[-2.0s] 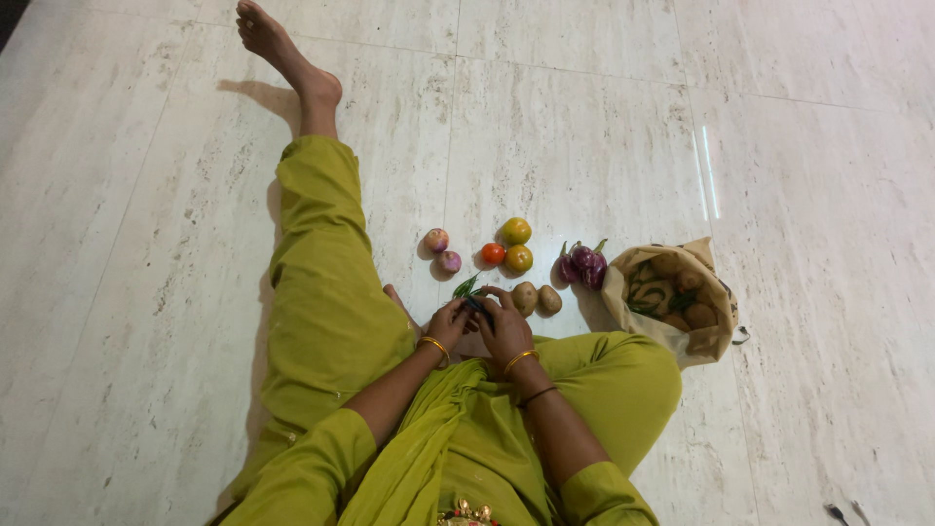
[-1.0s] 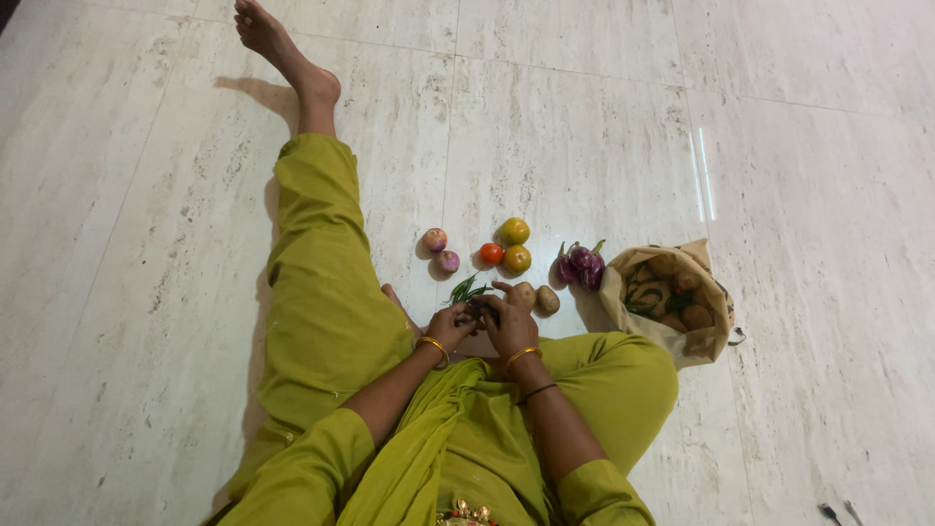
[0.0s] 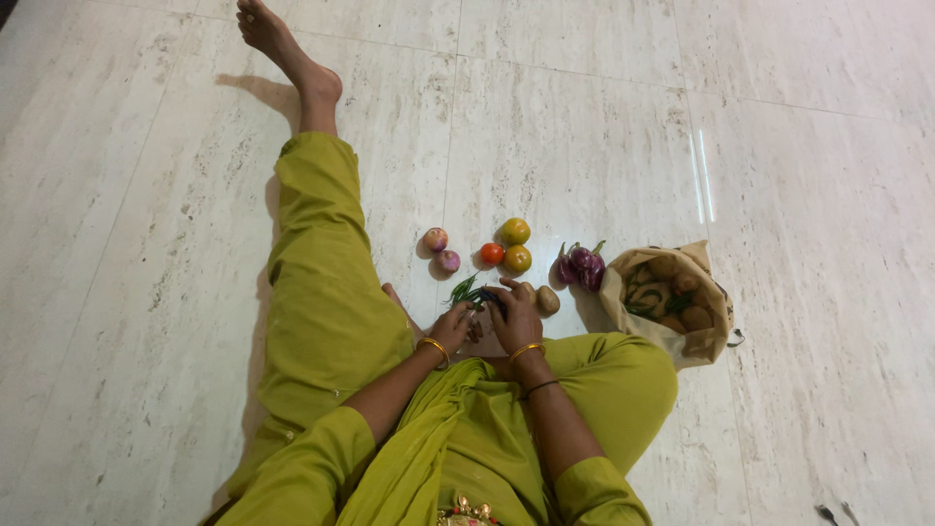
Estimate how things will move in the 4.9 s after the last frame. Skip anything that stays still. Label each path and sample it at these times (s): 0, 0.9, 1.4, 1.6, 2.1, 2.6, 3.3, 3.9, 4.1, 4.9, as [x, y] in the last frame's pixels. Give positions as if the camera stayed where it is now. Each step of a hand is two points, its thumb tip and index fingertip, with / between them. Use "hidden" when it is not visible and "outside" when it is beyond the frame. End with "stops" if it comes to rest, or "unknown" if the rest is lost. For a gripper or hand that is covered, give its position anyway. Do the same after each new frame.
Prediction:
right hand: [490, 304]/[486, 287] [480, 313]/[473, 296] [482, 316]/[470, 300] [484, 310]/[474, 295] [484, 314]/[473, 298] [482, 310]/[475, 297] [490, 300]/[490, 287] [483, 306]/[481, 295] stops

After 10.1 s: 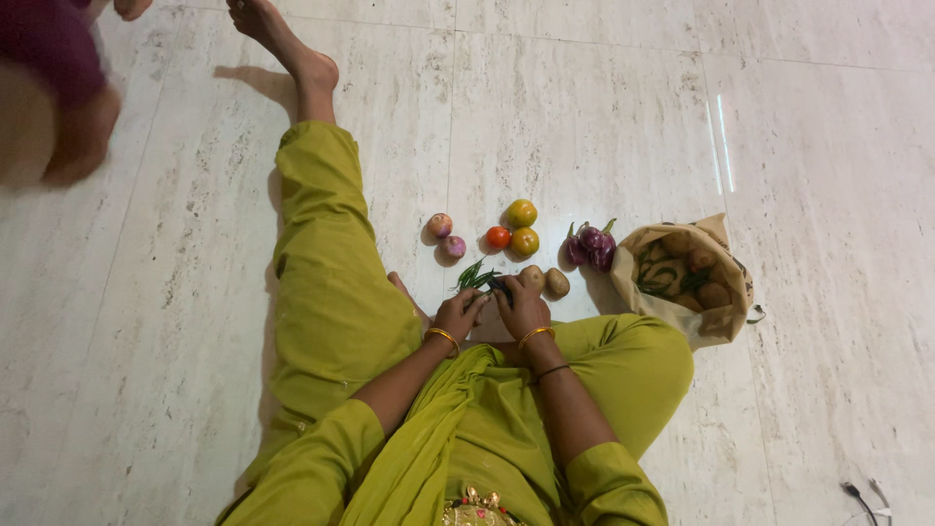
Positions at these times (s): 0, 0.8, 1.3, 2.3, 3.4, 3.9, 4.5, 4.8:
small dark blue cloth: [500, 286] [502, 283] [491, 292] [523, 274] [631, 266] [657, 264] [554, 279] [498, 297]
brown potato: hidden hidden hidden hidden hidden hidden [540, 267] [483, 284]
right hand: [495, 292]/[498, 282] [497, 285]/[493, 270] [484, 298]/[482, 283] [514, 276]/[523, 259] [619, 273]/[639, 269] [633, 264]/[672, 263] [533, 276]/[552, 265] [479, 307]/[496, 274]

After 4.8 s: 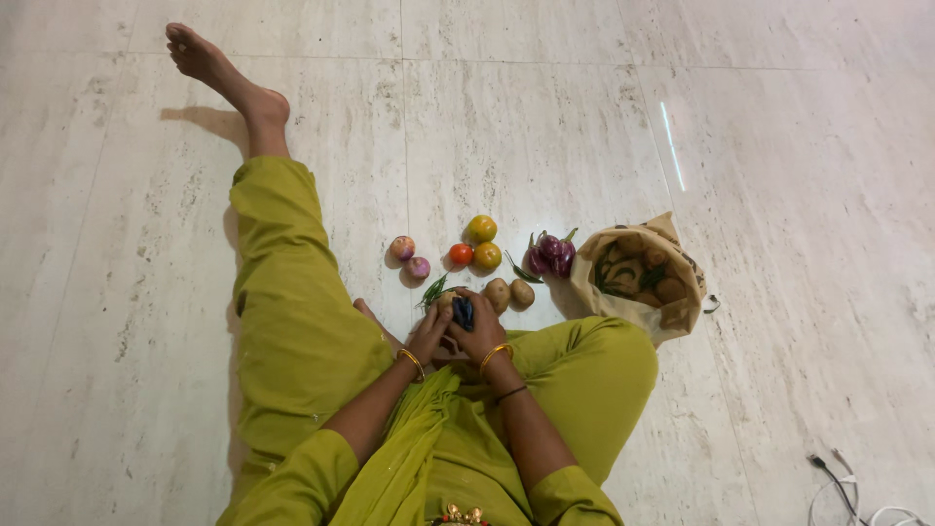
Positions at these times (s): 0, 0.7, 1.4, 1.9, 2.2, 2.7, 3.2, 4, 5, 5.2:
small dark blue cloth: [463, 311] [438, 312] [447, 322] [436, 302] [459, 306] [430, 291] [473, 305] [462, 301] [467, 304] [481, 318]
brown potato: [449, 300] [430, 297] [457, 302] [461, 312] [470, 295] [444, 308] [471, 290] [468, 296] [472, 290] [486, 289]
left hand: [447, 311]/[452, 300] [440, 306]/[437, 294] [461, 332]/[448, 295] [443, 310]/[435, 283] [457, 322]/[455, 290] [428, 301]/[424, 273] [457, 320]/[468, 290] [445, 316]/[459, 289] [452, 316]/[464, 291] [465, 329]/[484, 310]
right hand: [445, 323]/[460, 288] [444, 330]/[437, 291] [450, 302]/[450, 283] [465, 299]/[456, 288] [480, 293]/[468, 277] [453, 305]/[441, 291] [484, 288]/[466, 274] [478, 296]/[463, 281] [488, 292]/[473, 273] [503, 286]/[489, 265]

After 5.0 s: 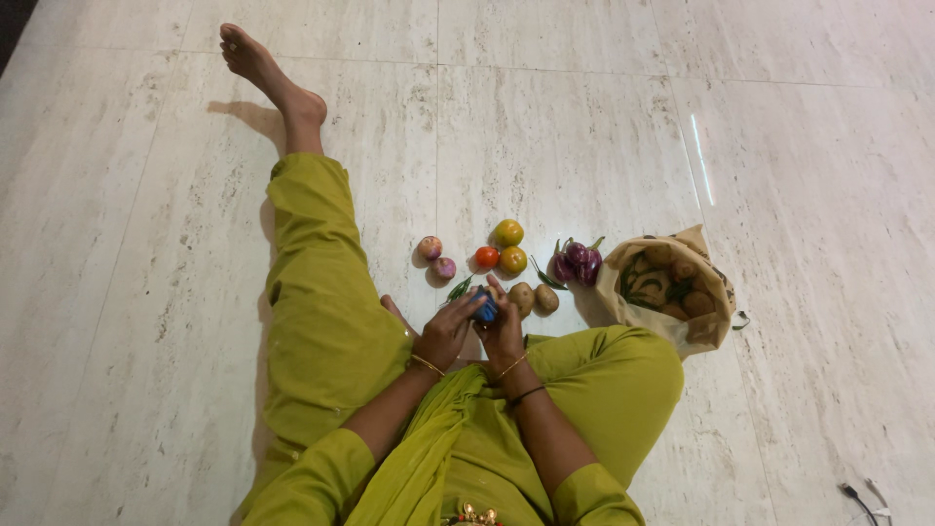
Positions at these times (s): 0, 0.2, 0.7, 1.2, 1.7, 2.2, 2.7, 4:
small dark blue cloth: [485, 308] [498, 324] [484, 317] [454, 299] [479, 305] [457, 297] stops
brown potato: [489, 295] [504, 294] [495, 293] [461, 312] [481, 290] [466, 301] [470, 287] [475, 309]
left hand: [470, 320]/[483, 295] [481, 334]/[501, 316] [467, 323]/[482, 299] [444, 309]/[449, 280] [475, 322]/[479, 294] [453, 307]/[452, 280] [463, 310]/[465, 285] [462, 311]/[462, 288]
right hand: [506, 298]/[491, 278] [521, 292]/[508, 271] [496, 295]/[493, 276] [475, 308]/[467, 285] [489, 306]/[488, 282] [477, 303]/[475, 281] [480, 301]/[479, 279] [487, 298]/[472, 287]

